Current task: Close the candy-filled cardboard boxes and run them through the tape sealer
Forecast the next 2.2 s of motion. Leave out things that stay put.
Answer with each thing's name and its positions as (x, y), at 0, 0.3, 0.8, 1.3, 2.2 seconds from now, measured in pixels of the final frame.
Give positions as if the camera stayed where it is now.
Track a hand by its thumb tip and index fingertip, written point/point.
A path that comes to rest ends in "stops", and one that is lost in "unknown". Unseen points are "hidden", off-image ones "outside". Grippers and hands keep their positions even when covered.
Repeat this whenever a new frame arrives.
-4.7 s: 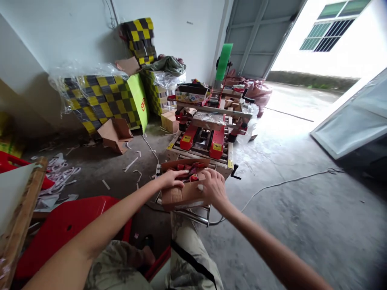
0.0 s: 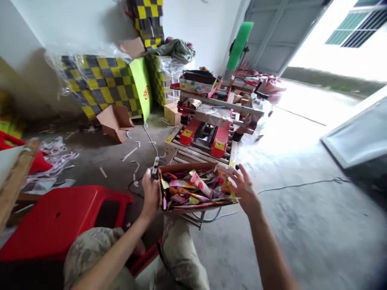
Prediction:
cardboard box of candy packets: (195, 188) (194, 187) (191, 189) (178, 189) (184, 187)
left hand: (158, 182)/(150, 166) (187, 204)/(188, 175) (195, 199)/(196, 186) (190, 194)/(185, 173) (174, 161)/(178, 158)
right hand: (245, 183)/(234, 168) (209, 201)/(210, 191) (217, 211)/(203, 196) (203, 178)/(203, 162) (183, 185)/(190, 171)

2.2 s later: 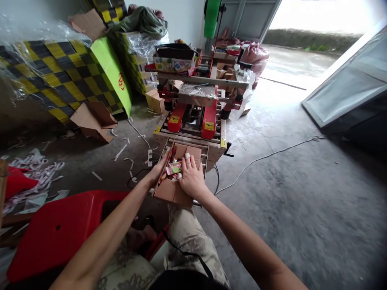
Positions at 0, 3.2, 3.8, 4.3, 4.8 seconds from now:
cardboard box of candy packets: hidden (99, 219) (188, 174) (183, 172) (176, 171)
right hand: (178, 172)/(182, 157) (151, 172)/(143, 160) (220, 168)/(219, 165) (201, 186)/(192, 177) (196, 164)/(194, 148)

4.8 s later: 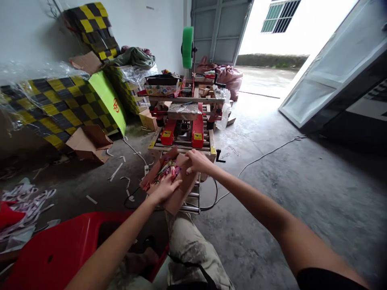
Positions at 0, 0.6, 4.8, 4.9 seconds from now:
left hand: (181, 180)/(177, 167) (149, 173)/(144, 160) unknown
right hand: (189, 171)/(185, 158) (173, 177)/(173, 165) (212, 187)/(205, 172) (215, 189)/(208, 174)

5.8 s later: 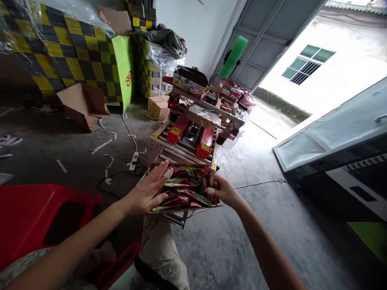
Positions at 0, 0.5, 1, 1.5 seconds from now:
left hand: (166, 193)/(173, 171) (177, 209)/(183, 190) (169, 193)/(186, 188) (171, 191)/(178, 178)
right hand: (204, 190)/(210, 186) (194, 218)/(185, 201) (198, 177)/(201, 172) (192, 181)/(184, 173)

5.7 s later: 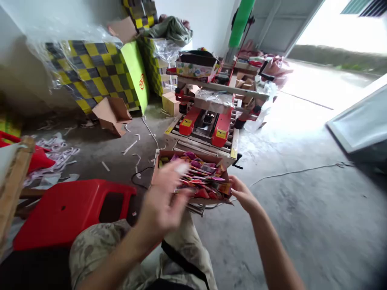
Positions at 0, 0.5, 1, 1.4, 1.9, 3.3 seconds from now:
left hand: (185, 188)/(183, 163) (173, 175)/(178, 159) (181, 181)/(191, 169) (173, 199)/(188, 168) (175, 205)/(187, 176) (190, 167)/(189, 156)

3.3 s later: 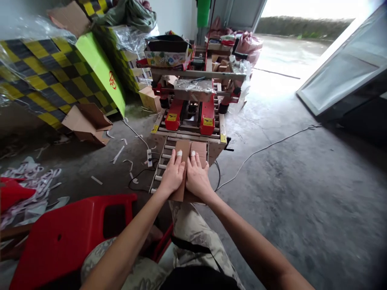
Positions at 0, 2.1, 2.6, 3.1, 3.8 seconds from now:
cardboard box of candy packets: hidden hidden (143, 203) (170, 178) (172, 181)
right hand: (188, 173)/(187, 156) outside unknown

